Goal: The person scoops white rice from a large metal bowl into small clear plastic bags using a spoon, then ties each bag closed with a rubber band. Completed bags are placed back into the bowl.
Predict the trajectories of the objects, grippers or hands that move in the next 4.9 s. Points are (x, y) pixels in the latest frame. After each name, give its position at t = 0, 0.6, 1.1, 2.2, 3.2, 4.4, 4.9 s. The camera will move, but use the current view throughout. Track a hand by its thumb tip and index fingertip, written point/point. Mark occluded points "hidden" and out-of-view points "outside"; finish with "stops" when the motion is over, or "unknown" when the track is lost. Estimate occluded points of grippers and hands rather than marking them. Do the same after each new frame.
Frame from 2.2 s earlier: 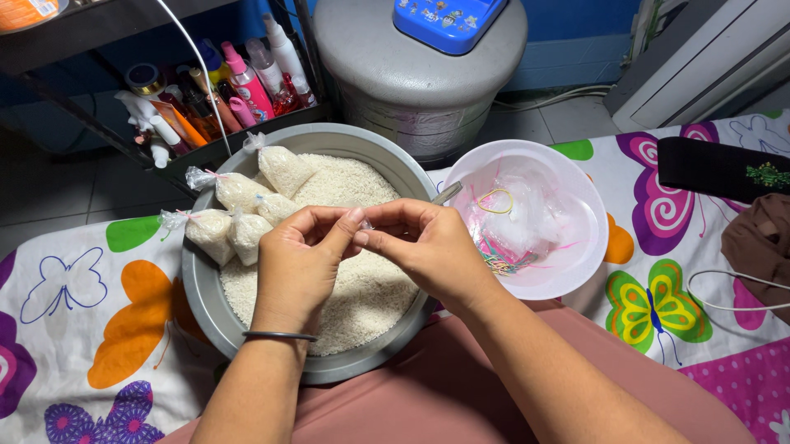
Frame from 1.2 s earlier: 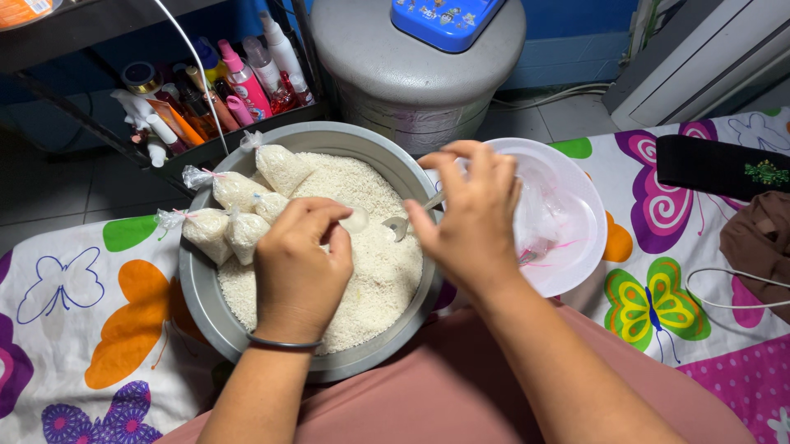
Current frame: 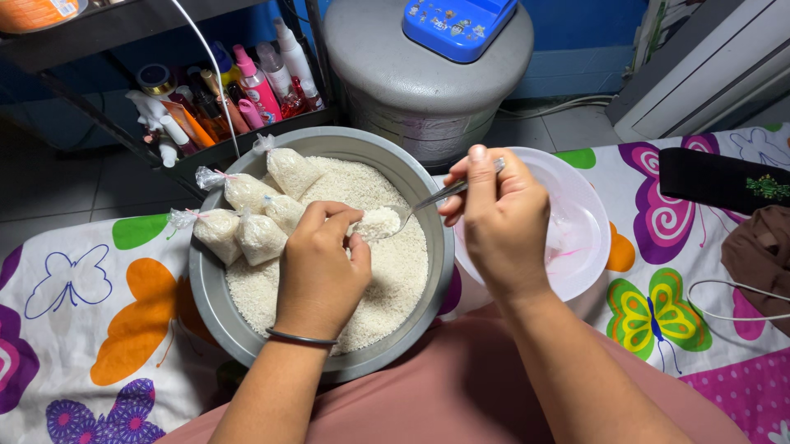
metal spoon: (427, 201) (422, 191) (417, 224) (415, 201) (414, 200) (435, 218) (404, 207)
small clear plastic bag: (354, 237) (348, 224) (338, 229) (353, 232) (356, 240) (351, 238) (361, 238)
left hand: (356, 238)/(362, 219) (347, 227)/(346, 206) (334, 232)/(338, 211) (346, 236)/(347, 215) (359, 242)/(365, 216) (349, 238)/(352, 214) (363, 244)/(362, 218)
right hand: (475, 148)/(454, 172) (444, 168)/(442, 175) (444, 182)/(428, 200) (429, 170)/(429, 180) (446, 154)/(426, 178) (474, 164)/(457, 188) (427, 162)/(420, 188)

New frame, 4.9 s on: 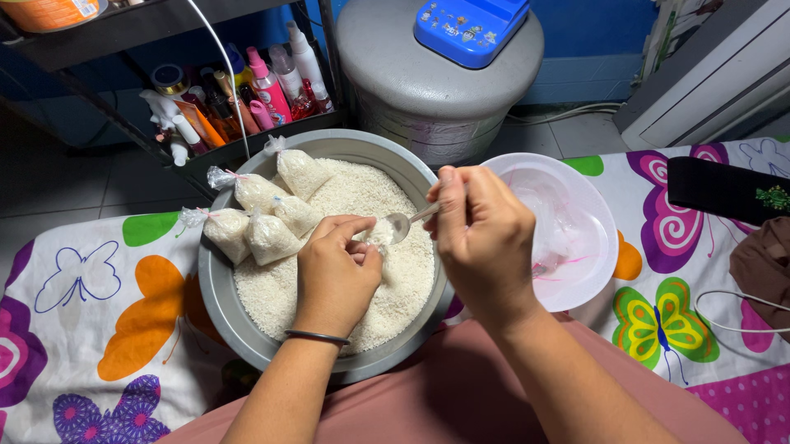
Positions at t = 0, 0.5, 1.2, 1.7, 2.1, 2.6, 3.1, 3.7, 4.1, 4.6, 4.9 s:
metal spoon: (421, 215) (438, 214) (455, 223) stops
small clear plastic bag: (374, 243) (369, 239) (382, 242) (390, 248) (388, 241) (384, 241) (388, 219) (398, 208) (374, 202) (355, 208) (373, 238)
left hand: (375, 249)/(375, 223) (370, 242)/(371, 218) (377, 245)/(385, 223) (380, 240)/(380, 234) (389, 240)/(384, 209) (378, 213)/(383, 203) (356, 199)/(375, 198) (366, 204)/(371, 192) (340, 194)/(341, 195) (329, 203)/(327, 204) (362, 240)/(364, 231)
right hand: (445, 172)/(437, 196) (454, 181)/(450, 192) (396, 252)/(395, 244) (408, 249)/(410, 238) (401, 236)/(400, 225) (389, 248)/(401, 196) (395, 232)/(380, 220) (402, 224)/(396, 199) (407, 262)/(386, 257) (392, 279)/(392, 273) (416, 229)/(420, 224)

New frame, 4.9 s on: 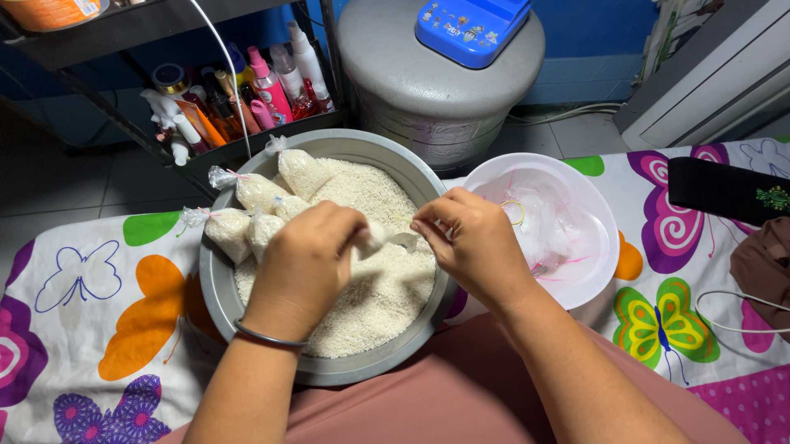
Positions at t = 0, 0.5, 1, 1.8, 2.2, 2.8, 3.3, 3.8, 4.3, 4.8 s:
small clear plastic bag: (369, 237) (403, 267) (397, 251) (387, 215) (388, 217) (393, 232) (398, 211) (400, 240) (405, 245) (383, 247)
yellow rubber band: hidden hidden (398, 235) (379, 218) (382, 223) hidden hidden (399, 232) (386, 232) (372, 233)
left hand: (358, 239)/(360, 230) (389, 255)/(394, 244) (387, 242)/(381, 240) (369, 224)/(374, 224) (370, 229)/(367, 223) (388, 231)/(387, 218) (389, 230)/(386, 215) (387, 234)/(388, 221) (397, 235)/(405, 221) (365, 210)/(360, 208)
right hand: (412, 227)/(416, 222) (416, 246)/(407, 237) (412, 240)/(409, 231) (386, 236)/(388, 229) (397, 234)/(400, 230) (406, 225)/(410, 218) (410, 223)/(413, 221) (411, 233)/(414, 227) (410, 228)/(399, 231) (388, 245)/(398, 244)

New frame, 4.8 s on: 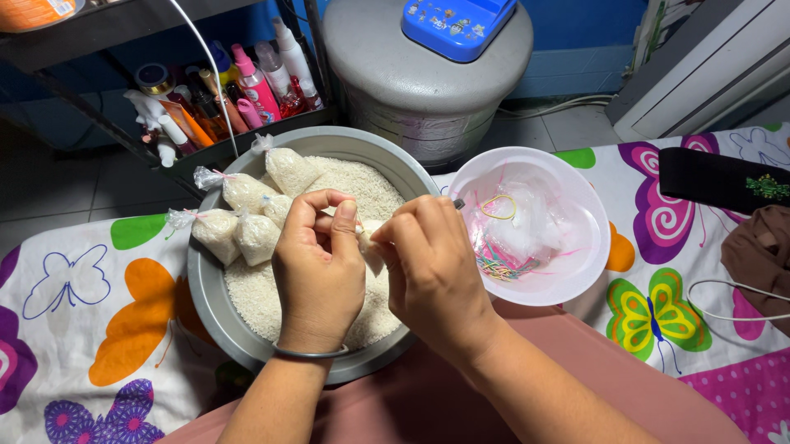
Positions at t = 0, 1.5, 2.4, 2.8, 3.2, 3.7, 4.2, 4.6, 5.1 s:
small clear plastic bag: (372, 243) (384, 239) (393, 240) (391, 234) (404, 244) (369, 226) (276, 187) (278, 185) (263, 173)
yellow rubber band: (360, 229) (384, 216) (389, 217) (390, 225) (372, 216) (353, 206) hidden hidden hidden
left hand: (353, 206)/(348, 204) (376, 217)/(378, 214) (386, 225)/(384, 221) (380, 220)/(378, 215) (388, 229)/(394, 215) (347, 203)/(344, 197) (245, 166)/(241, 165) (265, 168)/(252, 158) (320, 191)/(318, 176)
right hand: (376, 240)/(385, 240) (397, 227)/(391, 216) (403, 225)/(399, 216) (407, 231)/(404, 224) (411, 219)/(406, 219) (396, 224)/(396, 216) (386, 253)/(383, 245) (459, 193)/(455, 184) (555, 213)/(560, 194)

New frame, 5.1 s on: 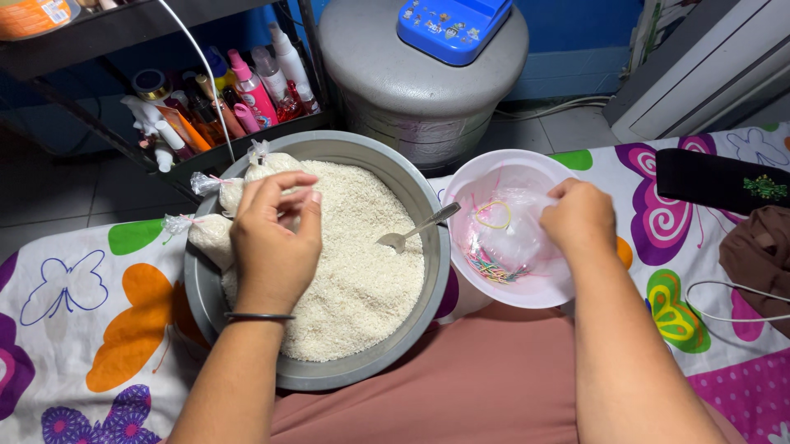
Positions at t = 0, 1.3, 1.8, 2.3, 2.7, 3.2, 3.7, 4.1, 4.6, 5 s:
metal spoon: (421, 227) (421, 227) (421, 227) (421, 227) (421, 227) (421, 227) (421, 227) (421, 227) (389, 228) (395, 227)
stack of clear plastic bags: (525, 224) (292, 319) (310, 326) (338, 317) stops
small clear plastic bag: hidden hidden hidden (384, 238) (381, 240) (372, 223) (390, 205) (355, 226) (340, 234) (340, 235)
left hand: (315, 195)/(313, 180) (292, 200)/(295, 196) (323, 219)/(335, 235) (351, 227)/(346, 222) (361, 239)/(353, 230) (354, 225)/(335, 207) (366, 217)/(363, 219) (354, 232)/(362, 218) (327, 232)/(340, 223) (325, 234)/(339, 221)
right hand: (550, 215)/(555, 196) (315, 344)/(319, 309) (338, 297)/(336, 297) (389, 212)/(364, 225) (375, 247)/(371, 221) (391, 226)/(393, 216) (385, 226)/(383, 225) (405, 216)/(413, 198) (397, 218)/(392, 217) (414, 199)/(402, 214)

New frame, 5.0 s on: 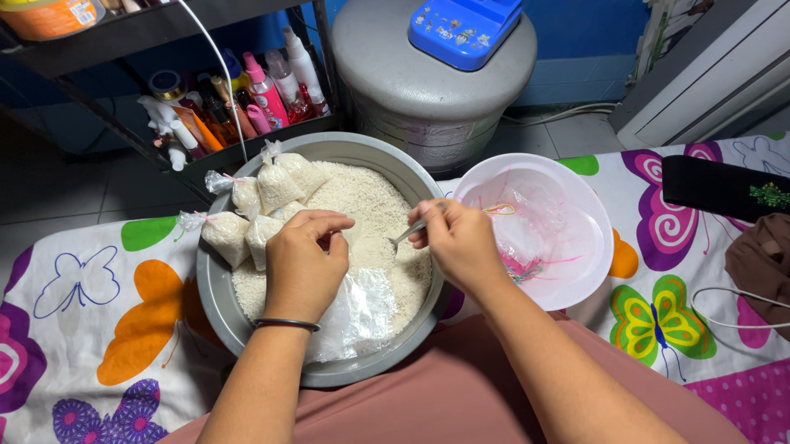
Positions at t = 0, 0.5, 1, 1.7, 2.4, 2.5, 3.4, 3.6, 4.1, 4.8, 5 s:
metal spoon: (412, 229) (440, 201) (413, 209) (417, 224) (420, 206) (413, 208) (437, 225) (447, 212) (427, 209) (417, 207) (410, 224)
small clear plastic bag: (352, 237) (351, 236) (364, 235) (351, 237) (361, 239) (363, 239) (363, 243) (364, 245) (369, 247) (361, 243) (357, 244)
left hand: (338, 235)/(351, 223) (348, 233)/(357, 218) (362, 235)/(367, 216) (345, 231)/(350, 214) (364, 239)/(370, 218) (365, 239)/(369, 216) (357, 244)/(363, 220) (360, 244)/(366, 220) (372, 245)/(375, 222) (352, 239)/(362, 218) (347, 237)/(356, 218)
right hand: (425, 203)/(413, 217) (491, 162)/(471, 179) (426, 182)/(423, 195) (436, 197)/(425, 208) (462, 162)/(450, 176) (442, 170)/(436, 181) (469, 186)/(455, 201) (494, 170)/(478, 185) (458, 163)/(445, 180) (430, 186)/(426, 194) (420, 203)/(412, 214)

